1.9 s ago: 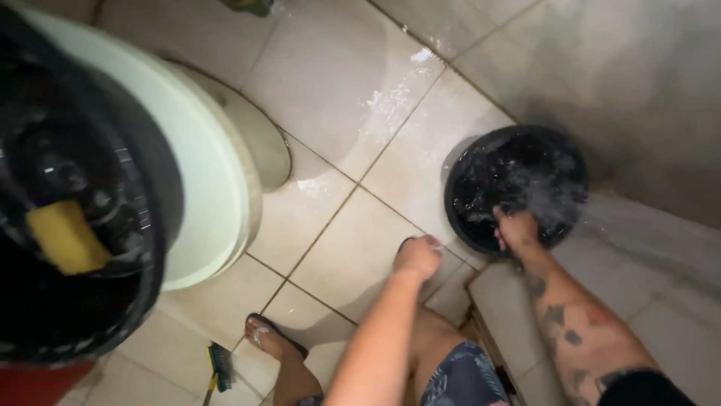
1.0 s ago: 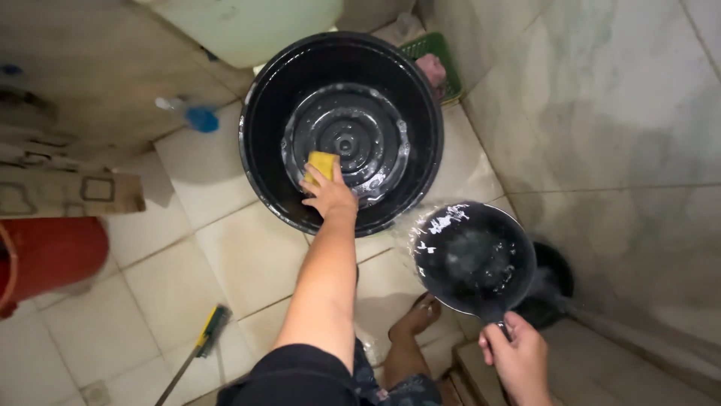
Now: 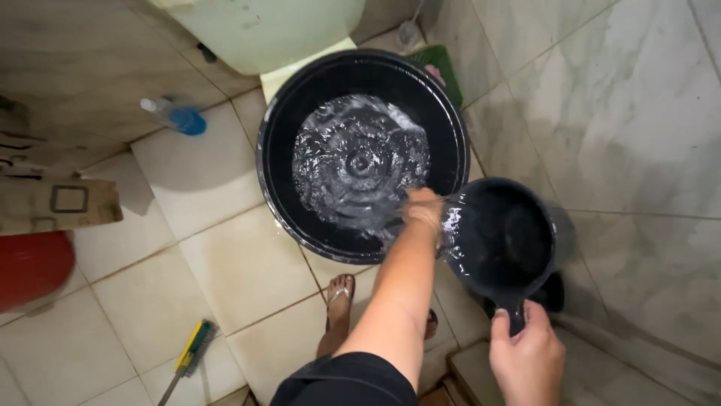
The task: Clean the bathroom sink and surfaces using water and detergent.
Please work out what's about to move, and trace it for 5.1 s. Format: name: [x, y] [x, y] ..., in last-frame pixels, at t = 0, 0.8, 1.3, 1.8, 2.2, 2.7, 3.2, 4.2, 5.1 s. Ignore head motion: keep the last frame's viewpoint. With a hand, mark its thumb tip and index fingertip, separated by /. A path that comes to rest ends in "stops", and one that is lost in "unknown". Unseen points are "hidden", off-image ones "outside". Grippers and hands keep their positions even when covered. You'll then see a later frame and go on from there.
dark plastic water dipper: [498, 239] [502, 60] [371, 173] [422, 190] [461, 166] [430, 182] [362, 198] [143, 146] [304, 196]
yellow sponge: hidden hidden hidden hidden [338, 160] [320, 200] [287, 199] outside outside
left hand: [437, 223]/[426, 207] [404, 183]/[391, 180] [344, 191]/[328, 179] [346, 171]/[342, 176] [350, 165]/[340, 141] [317, 201]/[317, 177] [302, 214]/[287, 180] outside [171, 150]/[173, 137]
right hand: [501, 311]/[522, 303] [473, 153]/[495, 143] [383, 267]/[393, 251] [420, 284]/[432, 271] [450, 266]/[464, 259] [434, 252]/[450, 242] [368, 254]/[372, 258] [109, 173]/[112, 175] [264, 214]/[258, 212]

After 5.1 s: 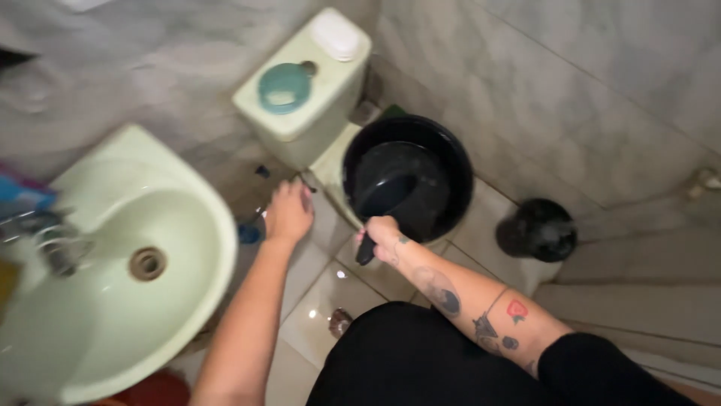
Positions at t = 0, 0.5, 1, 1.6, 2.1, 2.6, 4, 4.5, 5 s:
large black plastic basin: [408, 179] [399, 172] [403, 161] [482, 219] [520, 264] [481, 253] [485, 180] [503, 201] [504, 174]
dark plastic water dipper: [391, 201] [503, 185] [501, 139] [594, 192] [624, 222] [569, 198] [604, 103] [560, 240] [569, 244]
left hand: [308, 204]/[305, 197] [362, 225]/[340, 224] [347, 218]/[323, 221] [405, 221]/[395, 235] [435, 274]/[427, 282] [407, 284]/[403, 282] [431, 231]/[427, 234] [474, 198]/[468, 198] [505, 195]/[498, 193]
right hand: [369, 226]/[367, 226] [482, 216]/[484, 217] [473, 174]/[469, 168] [556, 221]/[556, 228] [589, 249]/[592, 252] [531, 231]/[533, 232] [547, 167]/[549, 163] [549, 260]/[553, 266] [563, 264]/[573, 243]

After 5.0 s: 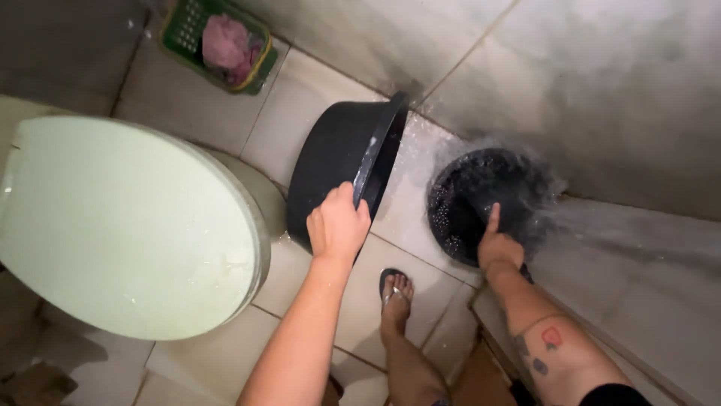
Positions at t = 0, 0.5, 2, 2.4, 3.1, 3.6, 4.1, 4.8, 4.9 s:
large black plastic basin: [344, 169] [358, 186] [314, 230] [326, 210] [326, 216] [326, 204] [322, 211] [322, 207] [324, 200]
dark plastic water dipper: [496, 205] [482, 246] [372, 133] [505, 251] [452, 179] [380, 156] [196, 18] [409, 119] [456, 182]
left hand: [361, 200]/[348, 199] [375, 184]/[350, 185] [347, 222]/[343, 206] [361, 208]/[358, 200] [377, 201]/[369, 194] [377, 186]/[372, 187] [371, 187]/[373, 188] [366, 187]/[366, 183] [363, 186]/[363, 184]
right hand: [488, 239]/[502, 202] [491, 295]/[519, 262] [392, 220]/[397, 209] [474, 279]/[493, 277] [455, 268]/[455, 267] [408, 214]/[396, 221] [119, 52]/[110, 46] [432, 226]/[419, 225] [479, 259]/[473, 251]

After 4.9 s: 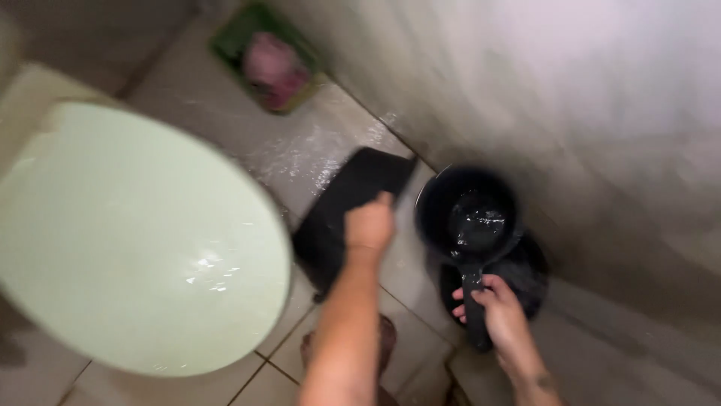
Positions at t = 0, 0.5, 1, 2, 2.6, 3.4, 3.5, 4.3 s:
large black plastic basin: [347, 214] [367, 205] [360, 210] [343, 213] [388, 218] [389, 194] [391, 196] [348, 295]
dark plastic water dipper: [469, 217] [508, 261] [505, 238] [349, 54] [348, 68] [497, 247] [500, 235] [440, 222]
left hand: [384, 208]/[384, 207] [404, 214]/[396, 206] [402, 211]/[393, 201] [393, 205]/[390, 203] [469, 200]/[450, 193] [420, 208]/[412, 201] [426, 208]/[417, 200] [357, 287]/[354, 272]
right hand: [481, 285]/[476, 278] [482, 284]/[490, 287] [517, 302]/[515, 298] [354, 129]/[367, 106] [392, 165]/[387, 126] [475, 270]/[475, 275] [490, 258]/[486, 271] [470, 289]/[471, 285]

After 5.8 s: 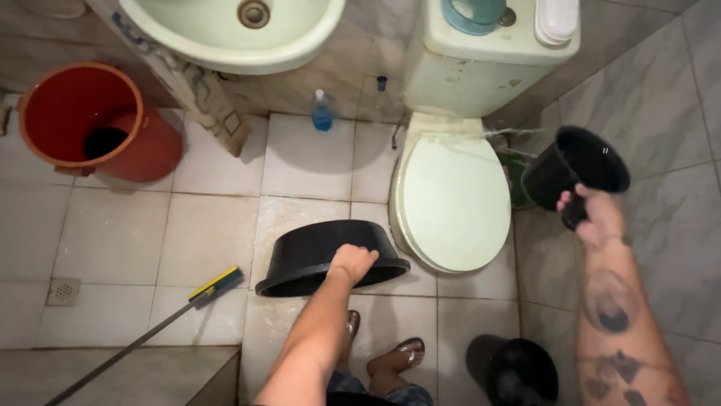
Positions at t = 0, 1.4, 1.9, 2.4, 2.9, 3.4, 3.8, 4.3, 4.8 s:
large black plastic basin: [330, 257] [381, 255] [478, 281] [510, 264] [487, 280] [439, 289] [366, 264] [265, 250] [227, 265]
dark plastic water dipper: [575, 169] [505, 258] [508, 393] [521, 370] [569, 355] [583, 235] [511, 206] [426, 199] [385, 195]
left hand: [366, 260]/[368, 260] [408, 286]/[407, 275] [485, 292]/[493, 283] [506, 284]/[514, 274] [492, 302]/[498, 287] [472, 310]/[474, 297] [399, 295]/[392, 285] [323, 252]/[313, 250] [282, 256]/[274, 253]
right hand: [578, 186]/[575, 189] [493, 310]/[500, 298] outside [509, 373]/[500, 383] [536, 376]/[526, 378] [525, 290]/[504, 288] [490, 265]/[485, 268] [405, 237]/[417, 237] [388, 223]/[386, 228]

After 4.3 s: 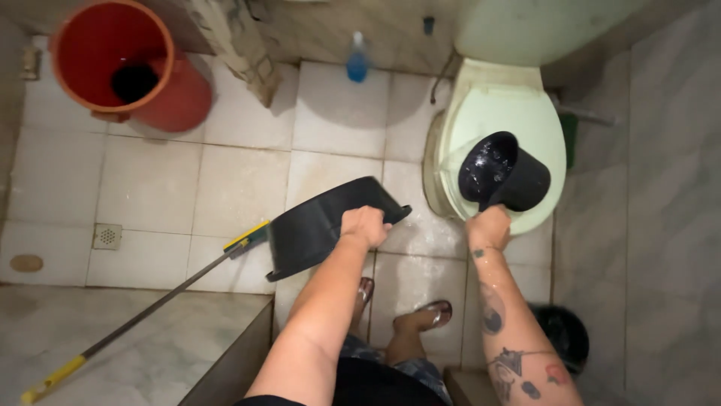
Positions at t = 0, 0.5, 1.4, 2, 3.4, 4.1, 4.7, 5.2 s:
large black plastic basin: [331, 226] [294, 240] [326, 263] [375, 237] [529, 167] [552, 75] [544, 45] [550, 56]
dark plastic water dipper: [504, 173] [461, 169] [497, 106] [559, 210] [594, 222] [605, 150] [600, 152] [598, 148]
left hand: [392, 228]/[379, 226] [350, 232]/[340, 229] [365, 241]/[353, 240] [413, 199]/[396, 196] [582, 127]/[550, 116] [604, 32]/[575, 24] outside [588, 9]/outside
right hand: [478, 213]/[490, 213] [464, 199]/[461, 205] [457, 139]/[464, 138] [518, 249]/[534, 237] [564, 235]/[560, 239] [576, 152]/[570, 155] [574, 153]/[566, 155] [571, 150]/[562, 153]

